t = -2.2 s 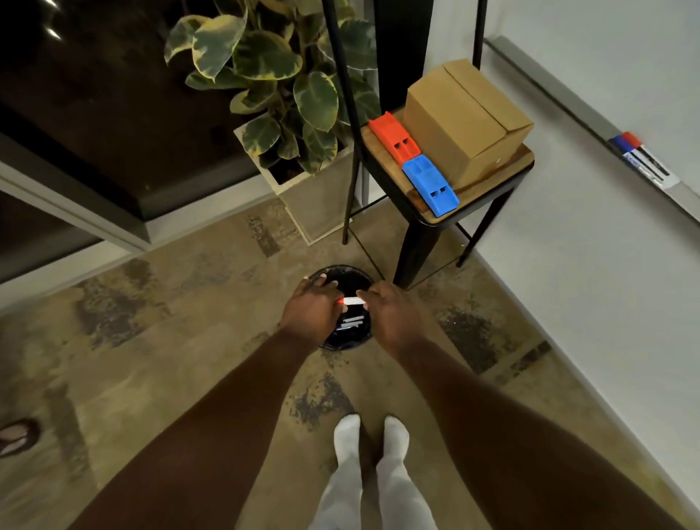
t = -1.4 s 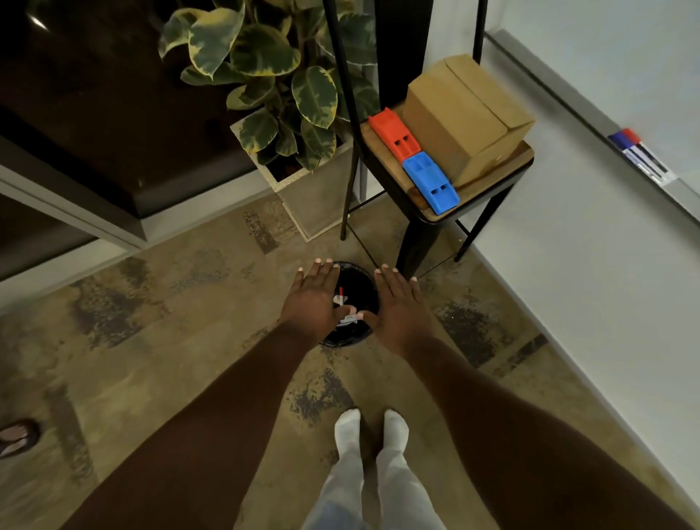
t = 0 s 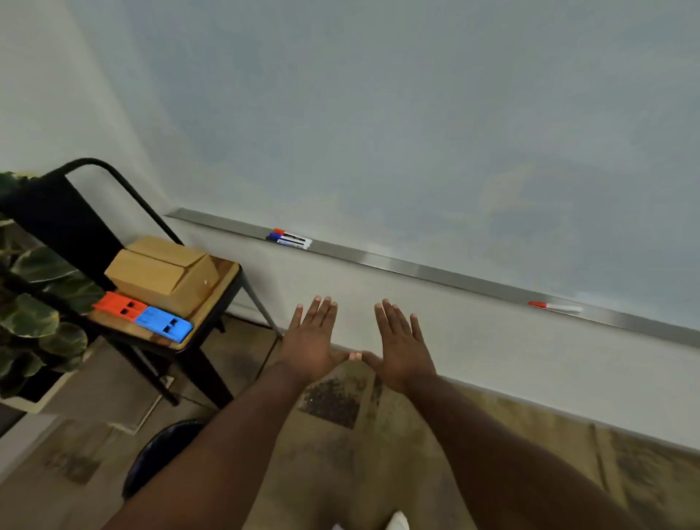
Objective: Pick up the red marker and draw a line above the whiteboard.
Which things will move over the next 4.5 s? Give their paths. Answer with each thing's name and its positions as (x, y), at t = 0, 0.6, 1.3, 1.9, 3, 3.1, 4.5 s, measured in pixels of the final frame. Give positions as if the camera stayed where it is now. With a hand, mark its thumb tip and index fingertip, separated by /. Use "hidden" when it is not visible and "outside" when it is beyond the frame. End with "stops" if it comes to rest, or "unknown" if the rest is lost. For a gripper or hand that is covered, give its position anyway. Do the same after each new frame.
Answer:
red-capped white marker: (556, 307) (556, 307) (556, 307) (558, 304) (535, 265) (517, 250) outside
left hand: (361, 345)/(337, 297) (477, 308)/(463, 268) (538, 290)/(537, 271) (550, 299)/(543, 297) (524, 264)/(516, 259) (512, 252)/(505, 245) outside
right hand: (363, 346)/(383, 303) (482, 311)/(509, 283) (573, 303)/(578, 286) (577, 314)/(563, 296) (538, 269)/(528, 257) (525, 257)/(514, 243) outside

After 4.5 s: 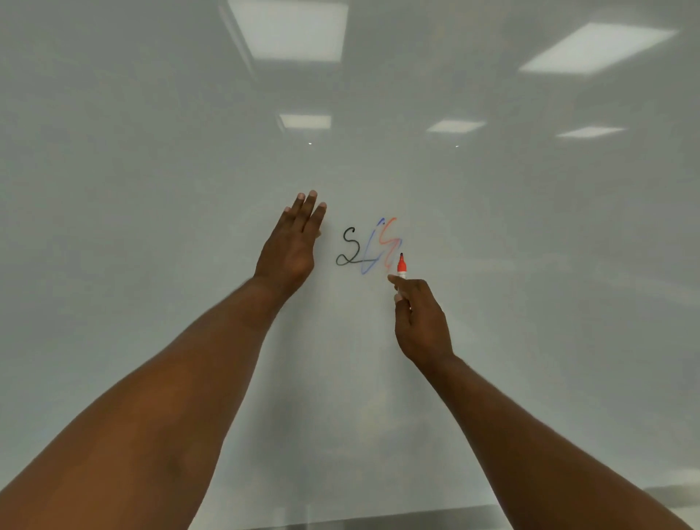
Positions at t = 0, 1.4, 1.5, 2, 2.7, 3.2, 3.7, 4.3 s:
red-capped white marker: (401, 275) (378, 240) (378, 244) (405, 276) (377, 307) (374, 357) (372, 379) (357, 414)
left hand: (304, 235)/(315, 206) (313, 238)/(318, 200) (312, 239)/(318, 200) (300, 242)/(320, 203) (330, 301)/(330, 290) (338, 356)/(340, 344) (351, 380)/(357, 372) (339, 420)/(337, 415)
right hand: (404, 299)/(392, 279) (372, 246)/(374, 234) (376, 247)/(376, 235) (402, 275)/(402, 271) (378, 317)/(375, 307) (382, 363)/(376, 355) (382, 366)/(397, 398) (365, 420)/(366, 410)

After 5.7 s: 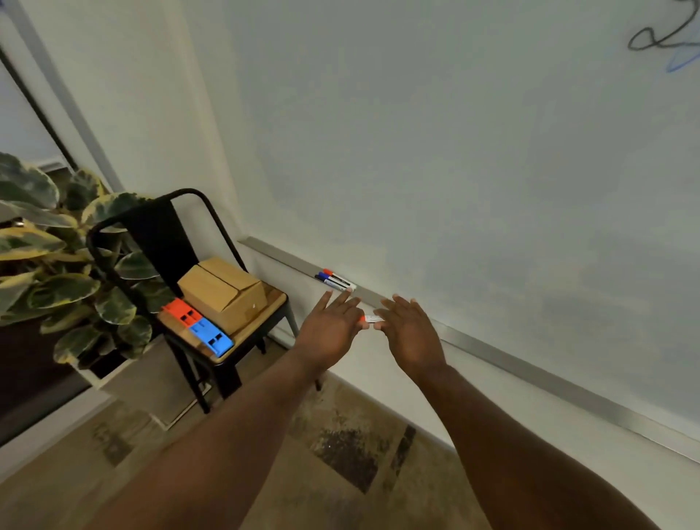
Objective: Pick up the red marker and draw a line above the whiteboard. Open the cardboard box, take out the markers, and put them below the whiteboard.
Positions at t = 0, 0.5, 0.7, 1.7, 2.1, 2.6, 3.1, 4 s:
red-capped white marker: (372, 319) (248, 348) (212, 365) (149, 451) (147, 459) (223, 495) stops
left hand: (357, 322)/(358, 315) (235, 352)/(239, 345) (197, 374)/(200, 366) (133, 467)/(135, 459) (136, 465)/(124, 447) (139, 458)/(120, 438) (130, 441)/(123, 418) (156, 356)/(143, 325)
right hand: (381, 324)/(375, 313) (252, 350)/(255, 339) (218, 368)/(222, 359) (163, 454)/(157, 445) (153, 452)/(158, 430) (143, 449)/(163, 415) (149, 435)/(172, 393) (159, 352)/(193, 312)

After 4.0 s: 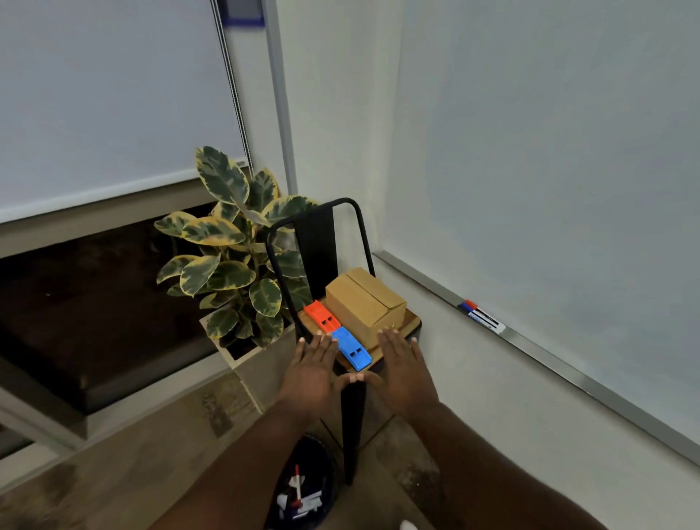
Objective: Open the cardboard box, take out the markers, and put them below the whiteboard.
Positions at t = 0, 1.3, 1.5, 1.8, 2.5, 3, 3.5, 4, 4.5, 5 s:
left hand: (355, 370)/(335, 333) (386, 310)/(354, 280) (385, 309)/(356, 280) (391, 312)/(360, 282) (396, 307)/(384, 292) (373, 293)/(361, 298) (354, 303)/(343, 295) (353, 290)/(336, 270) (341, 271)/(332, 270) (330, 273)/(330, 268)
right hand: (361, 368)/(379, 330) (384, 301)/(389, 285) (386, 300)/(390, 283) (387, 305)/(390, 285) (411, 284)/(411, 269) (404, 302)/(401, 289) (391, 299)/(388, 283) (374, 301)/(367, 288) (382, 284)/(386, 292) (399, 313)/(397, 310)

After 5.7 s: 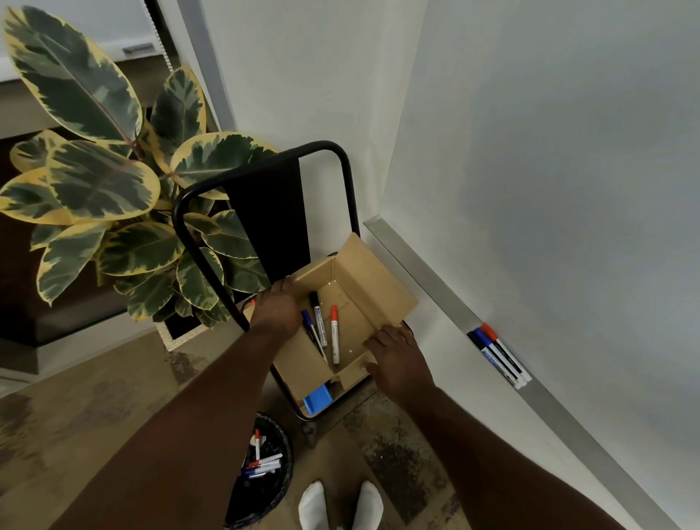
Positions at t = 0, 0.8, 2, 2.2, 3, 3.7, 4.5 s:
bunch of red, black and blue markers: (322, 330) (317, 319) (316, 298) (322, 290) (380, 334) (580, 479) (679, 523)
left hand: (295, 306)/(286, 275) (306, 315)/(290, 284) (303, 303)/(292, 276) (312, 290)/(297, 264) (370, 302)/(365, 274) (540, 411)/(543, 397) (619, 461)/(617, 449)
right hand: (365, 373)/(367, 350) (322, 339)/(333, 322) (318, 320)/(316, 297) (317, 302)/(317, 284) (373, 318)/(362, 296) (600, 419)/(599, 421) (665, 484)/(649, 459)

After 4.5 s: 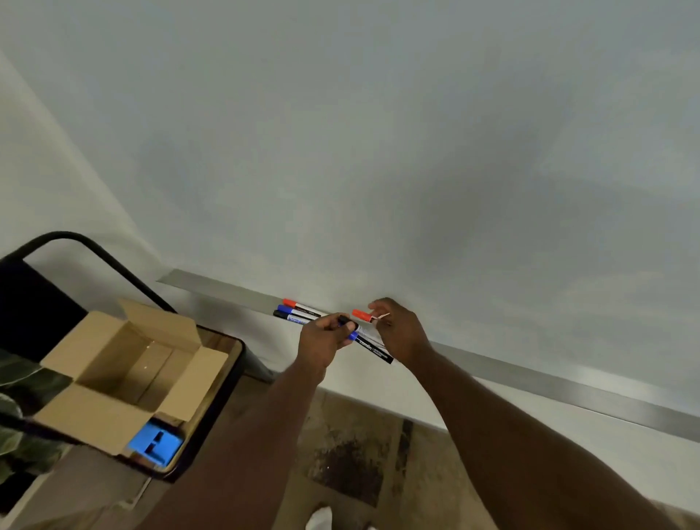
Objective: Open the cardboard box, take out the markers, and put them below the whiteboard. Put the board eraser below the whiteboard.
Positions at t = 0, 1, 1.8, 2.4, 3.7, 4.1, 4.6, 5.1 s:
bunch of red, black and blue markers: (366, 337) (350, 320) (368, 328) (364, 325) (356, 321) stops
left hand: (351, 327)/(350, 321) (343, 319)/(337, 312) (340, 322)/(336, 310) (342, 322)/(344, 319) (279, 304)/(282, 304) (284, 306)/(290, 305) (284, 305)/(289, 305) (321, 313)/(326, 305)
right hand: (382, 322)/(370, 315) (362, 326)/(354, 314) (406, 347)/(398, 343) (390, 342)/(384, 332) (320, 323)/(321, 315) (319, 320)/(319, 313) (325, 320)/(327, 311) (370, 329)/(376, 314)

